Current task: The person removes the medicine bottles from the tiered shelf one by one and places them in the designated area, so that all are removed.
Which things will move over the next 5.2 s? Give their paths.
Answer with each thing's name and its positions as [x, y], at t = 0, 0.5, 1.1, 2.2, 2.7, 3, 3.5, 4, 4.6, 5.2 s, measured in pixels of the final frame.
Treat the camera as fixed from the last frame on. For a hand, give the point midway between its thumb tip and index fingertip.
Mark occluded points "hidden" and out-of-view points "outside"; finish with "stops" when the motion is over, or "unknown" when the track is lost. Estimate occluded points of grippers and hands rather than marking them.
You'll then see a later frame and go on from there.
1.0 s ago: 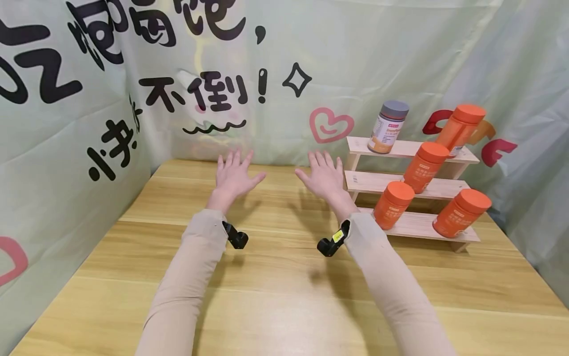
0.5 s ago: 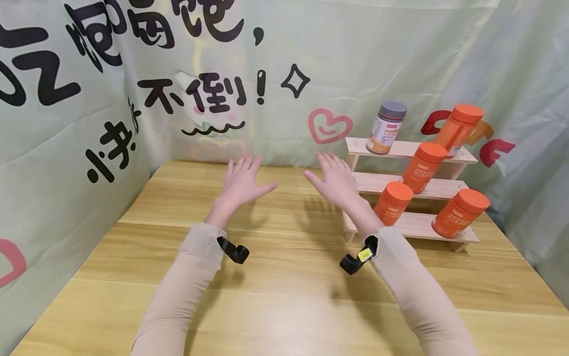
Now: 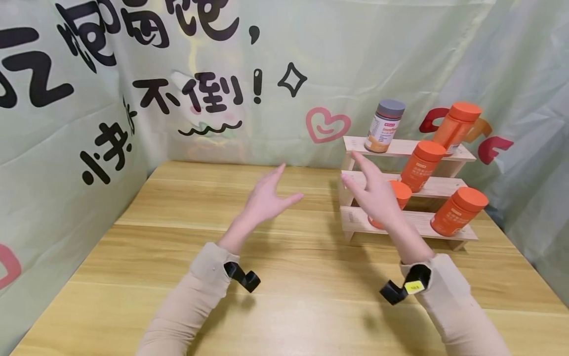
wooden three-tier shelf: [405, 187] [405, 187] [405, 187] [405, 186] [406, 187] [405, 186] [395, 187] [377, 187] [352, 187] [329, 186]
orange bottle with white barcode label: [456, 129] [456, 129] [456, 129] [456, 129] [456, 129] [456, 128] [445, 129] [425, 129] [397, 129] [372, 129]
gray-capped bottle with white label: [384, 127] [384, 127] [384, 127] [384, 127] [383, 127] [382, 126] [371, 127] [351, 127] [324, 126] [299, 126]
orange bottle with white lettering: [421, 166] [421, 166] [421, 166] [421, 166] [422, 168] [421, 167] [410, 168] [389, 168] [361, 168] [336, 166]
orange bottle with white lettering: [392, 204] [392, 204] [392, 204] [392, 204] [390, 206] [389, 205] [376, 207] [356, 207] [328, 207] [302, 207]
orange bottle with white lettering: [459, 212] [459, 212] [459, 212] [459, 212] [459, 213] [459, 212] [447, 214] [428, 214] [398, 213] [372, 213]
left hand: [298, 178] [332, 191] [346, 207] [352, 215] [353, 216] [352, 216] [341, 218] [322, 218] [296, 219] [272, 218]
right hand: [352, 162] [439, 171] [516, 201] unknown

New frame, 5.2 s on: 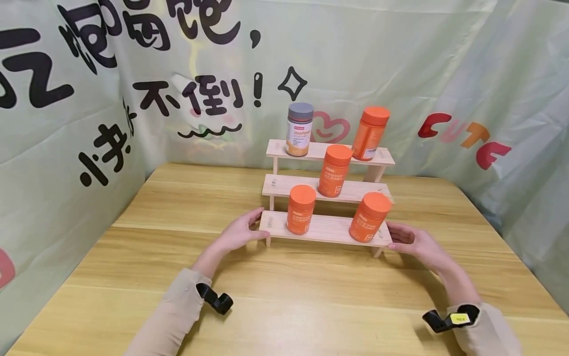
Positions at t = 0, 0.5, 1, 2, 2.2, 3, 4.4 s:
wooden three-tier shelf: [327, 189] [310, 186] stops
orange bottle with white barcode label: [371, 133] [352, 131] [348, 130] [348, 130] [348, 130] [349, 131] [403, 174]
gray-capped bottle with white label: [299, 130] [282, 127] stops
orange bottle with white lettering: [334, 170] [316, 167] stops
orange bottle with white lettering: [300, 210] [282, 206] stops
orange bottle with white lettering: [370, 217] [350, 213] stops
left hand: [271, 220] [253, 217] stops
right hand: [392, 236] [374, 232] [375, 227] [383, 140] [371, 128] [355, 123] [412, 168]

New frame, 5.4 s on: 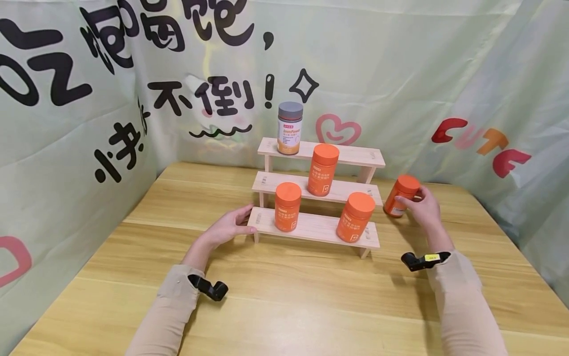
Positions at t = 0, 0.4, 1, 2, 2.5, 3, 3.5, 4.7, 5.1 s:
gray-capped bottle with white label: [289, 129] [289, 129] [289, 129] [289, 129] [289, 129] [289, 129] [289, 128] [312, 124] [335, 124]
right hand: [410, 192] [413, 193] [434, 178] [399, 126] [360, 110] [319, 105] [296, 112] [317, 112] [341, 112]

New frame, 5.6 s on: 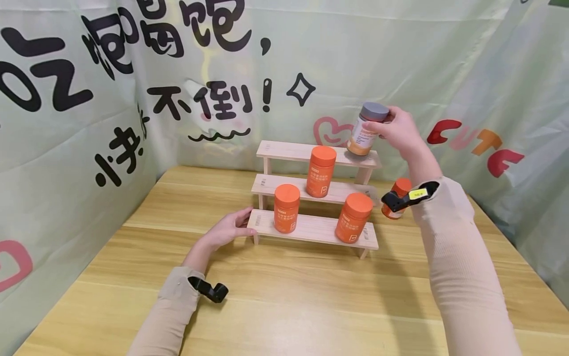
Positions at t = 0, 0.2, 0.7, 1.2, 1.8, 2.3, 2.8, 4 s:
gray-capped bottle with white label: [366, 129] [379, 131] [410, 142] [440, 162] [449, 184] [438, 195] [430, 201] [428, 204]
right hand: [376, 115] [389, 117] [422, 131] [453, 152] [462, 177] [450, 188] [439, 193] [447, 197]

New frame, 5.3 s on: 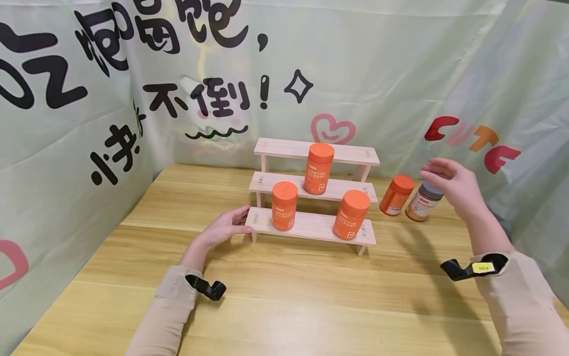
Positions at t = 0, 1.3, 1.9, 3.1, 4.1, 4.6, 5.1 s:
orange bottle with white lettering: [318, 168] [318, 168] [319, 168] [327, 166] [363, 167] [392, 169] [419, 178]
right hand: [433, 166] [350, 158] [332, 158] [335, 155] [373, 155] [402, 157] [430, 165]

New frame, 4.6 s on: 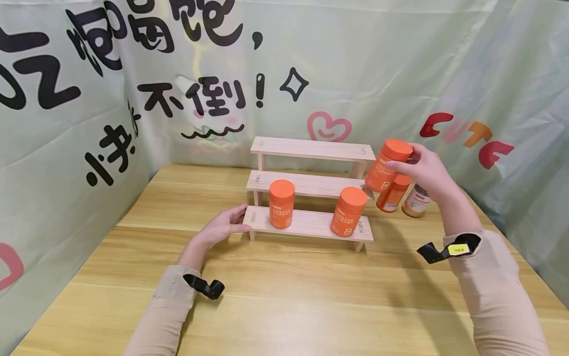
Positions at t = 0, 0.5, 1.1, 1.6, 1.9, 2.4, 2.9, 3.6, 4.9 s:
orange bottle with white lettering: [388, 166] [414, 174] [425, 192] [425, 203] [424, 208] [421, 211] stops
right hand: [398, 154] [425, 162] [438, 183] [436, 196] [435, 199] [433, 203] [431, 205] [433, 205] [427, 182]

